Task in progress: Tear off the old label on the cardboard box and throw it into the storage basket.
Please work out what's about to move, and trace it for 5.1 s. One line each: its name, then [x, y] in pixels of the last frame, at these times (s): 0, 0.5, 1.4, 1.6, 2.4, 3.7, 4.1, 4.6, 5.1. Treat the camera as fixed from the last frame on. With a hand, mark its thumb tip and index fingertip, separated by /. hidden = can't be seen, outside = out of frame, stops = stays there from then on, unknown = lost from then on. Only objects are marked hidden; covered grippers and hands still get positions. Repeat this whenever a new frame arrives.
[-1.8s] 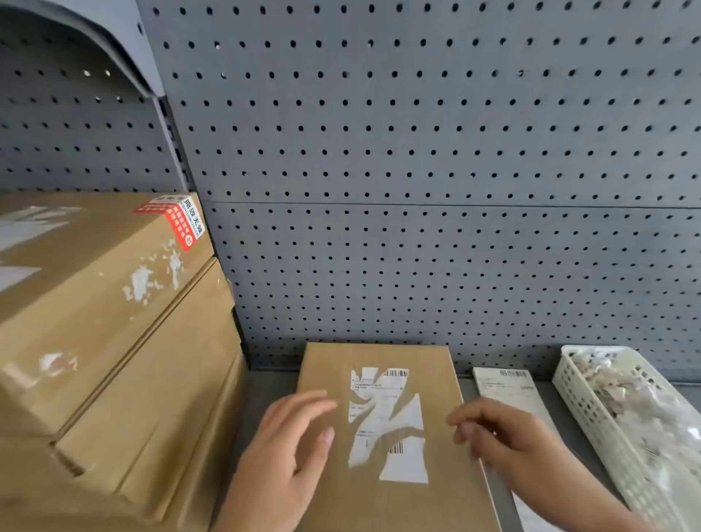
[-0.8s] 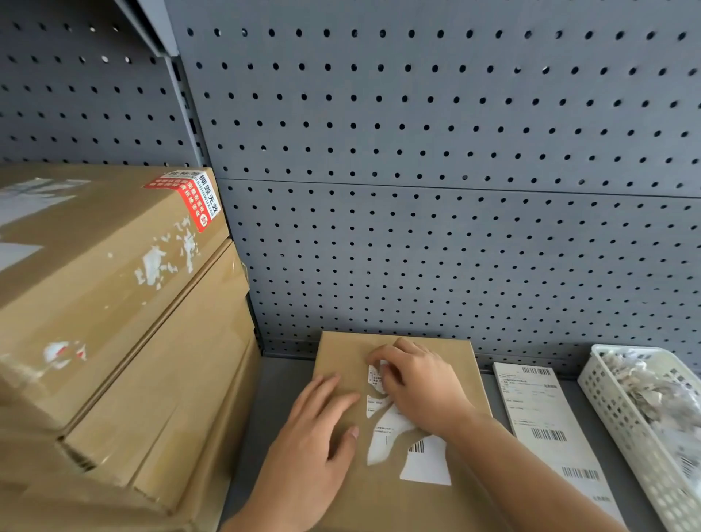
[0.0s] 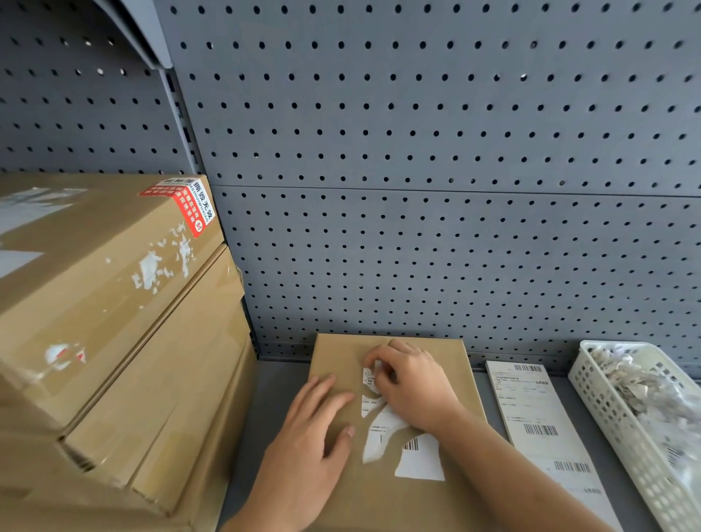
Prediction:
small white label scrap: [368, 375] [368, 375] [368, 375] [368, 375] [368, 375] [368, 371] [369, 376] [381, 386] [409, 357]
right hand: [381, 369]/[367, 369] [372, 367]/[365, 362] [383, 364]/[369, 359] [384, 361]/[368, 356] [371, 360]/[370, 358] [379, 363]/[379, 361] [378, 362]/[375, 369] [383, 382]/[370, 363] [419, 351]/[407, 355]

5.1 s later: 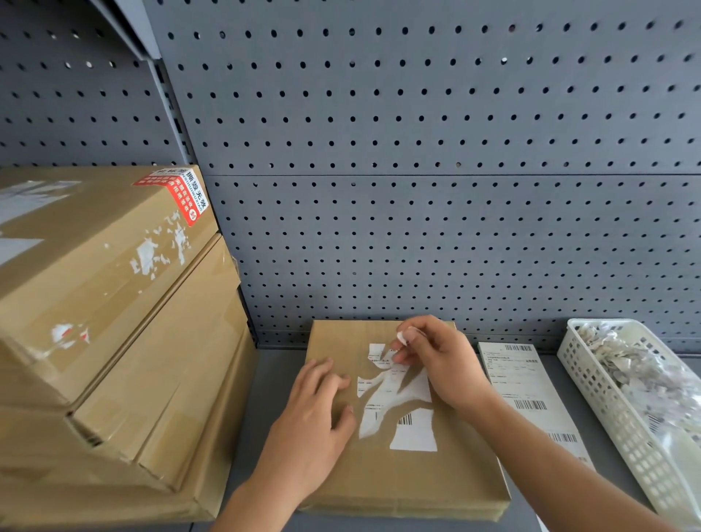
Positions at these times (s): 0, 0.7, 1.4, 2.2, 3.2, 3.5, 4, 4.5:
small white label scrap: [402, 338] [422, 357] [587, 351] hidden hidden hidden hidden hidden
right hand: [411, 332]/[400, 336] [430, 358]/[418, 348] [599, 361]/[583, 347] [690, 394]/[660, 392] [464, 356]/[448, 353] [394, 343]/[383, 344] [383, 342]/[373, 346] [386, 345]/[371, 344]

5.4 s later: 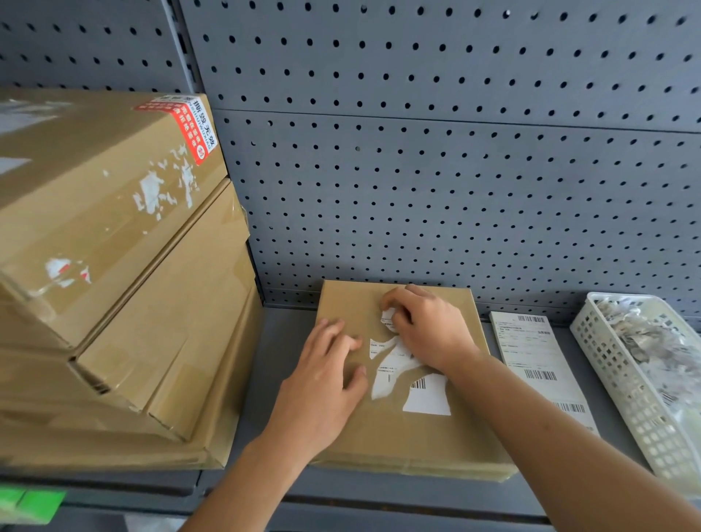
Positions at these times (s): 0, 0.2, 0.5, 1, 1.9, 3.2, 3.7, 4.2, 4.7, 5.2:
crumpled white label strip: [388, 318] [389, 319] [389, 318] [389, 320] [390, 320] [396, 325] [402, 324] [412, 317] [410, 321] [434, 302]
right hand: [400, 309]/[384, 307] [403, 309]/[390, 310] [405, 308]/[393, 308] [393, 307]/[390, 310] [402, 308]/[392, 310] [407, 320]/[384, 317] [410, 329]/[398, 328] [422, 314]/[417, 320] [426, 320]/[401, 310] [441, 302]/[432, 302]

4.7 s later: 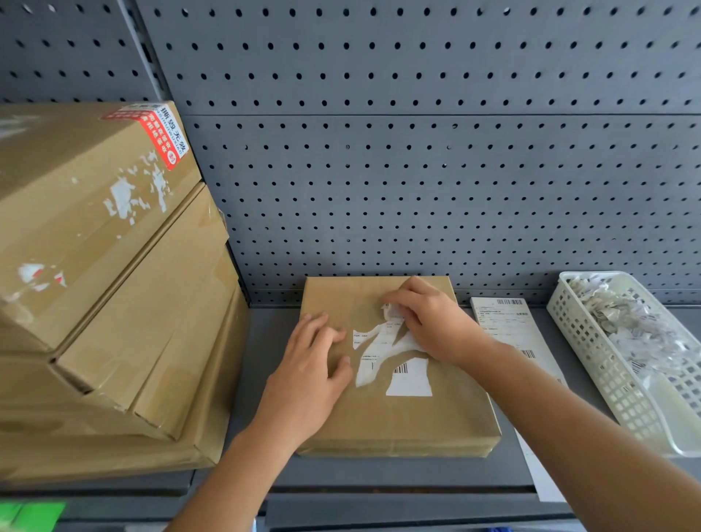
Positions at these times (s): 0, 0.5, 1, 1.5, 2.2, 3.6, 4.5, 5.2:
crumpled white label strip: [391, 310] [413, 290] [389, 309] [427, 287] [495, 302] [657, 332] hidden hidden
right hand: [406, 308]/[382, 301] [419, 290]/[410, 291] [397, 308]/[392, 307] [438, 285]/[429, 291] [504, 302]/[495, 310] [674, 334]/[677, 353] [669, 317]/[654, 322] [474, 297]/[457, 294]

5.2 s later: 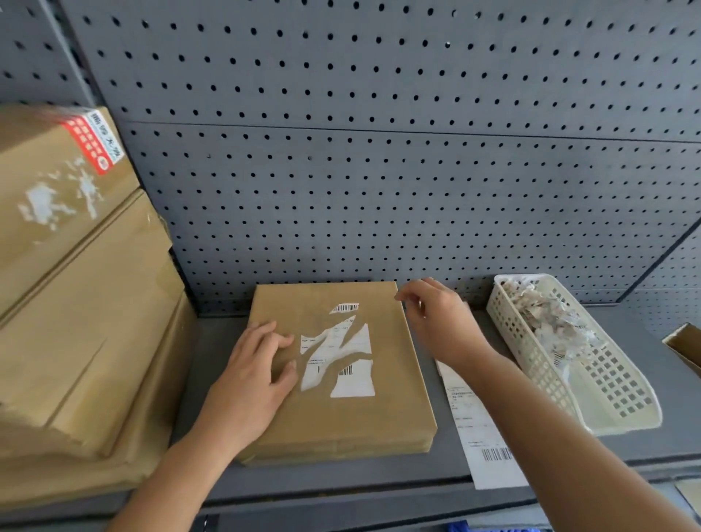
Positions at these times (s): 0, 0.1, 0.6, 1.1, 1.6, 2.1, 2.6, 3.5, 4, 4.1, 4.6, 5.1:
right hand: [414, 299]/[399, 297] [397, 300]/[382, 299] [360, 301]/[349, 300] [368, 301]/[360, 308] [369, 300]/[358, 304] [367, 302]/[354, 309] [371, 298]/[359, 305] [370, 302]/[376, 308] [376, 307]/[366, 317] [369, 301]/[355, 310] [375, 304]/[365, 306] [366, 306]/[368, 305]

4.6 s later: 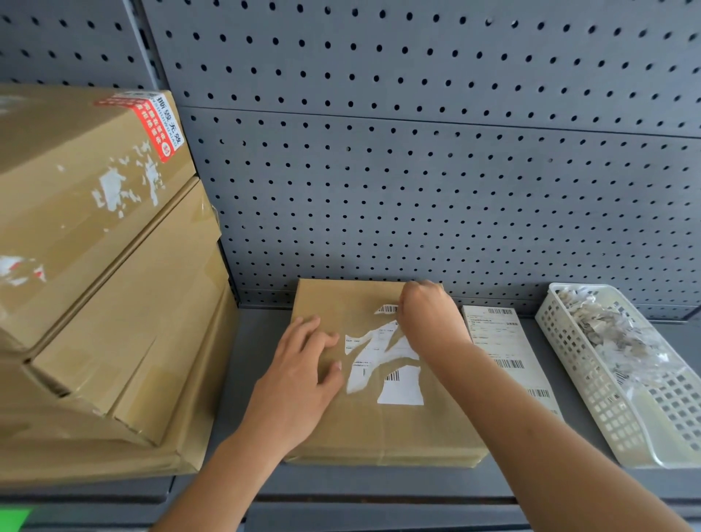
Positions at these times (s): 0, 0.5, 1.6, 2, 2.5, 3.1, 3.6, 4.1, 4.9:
barcode label scrap: [388, 309] [388, 309] [388, 309] [388, 309] [388, 309] [388, 309] [382, 309] [398, 302] [539, 329]
right hand: [423, 307]/[412, 309] [413, 308]/[417, 308] [418, 307]/[421, 309] [413, 303]/[410, 308] [405, 306]/[419, 310] [415, 304]/[417, 310] [389, 303]/[396, 307] [411, 299]/[405, 305] [542, 326]/[534, 327]

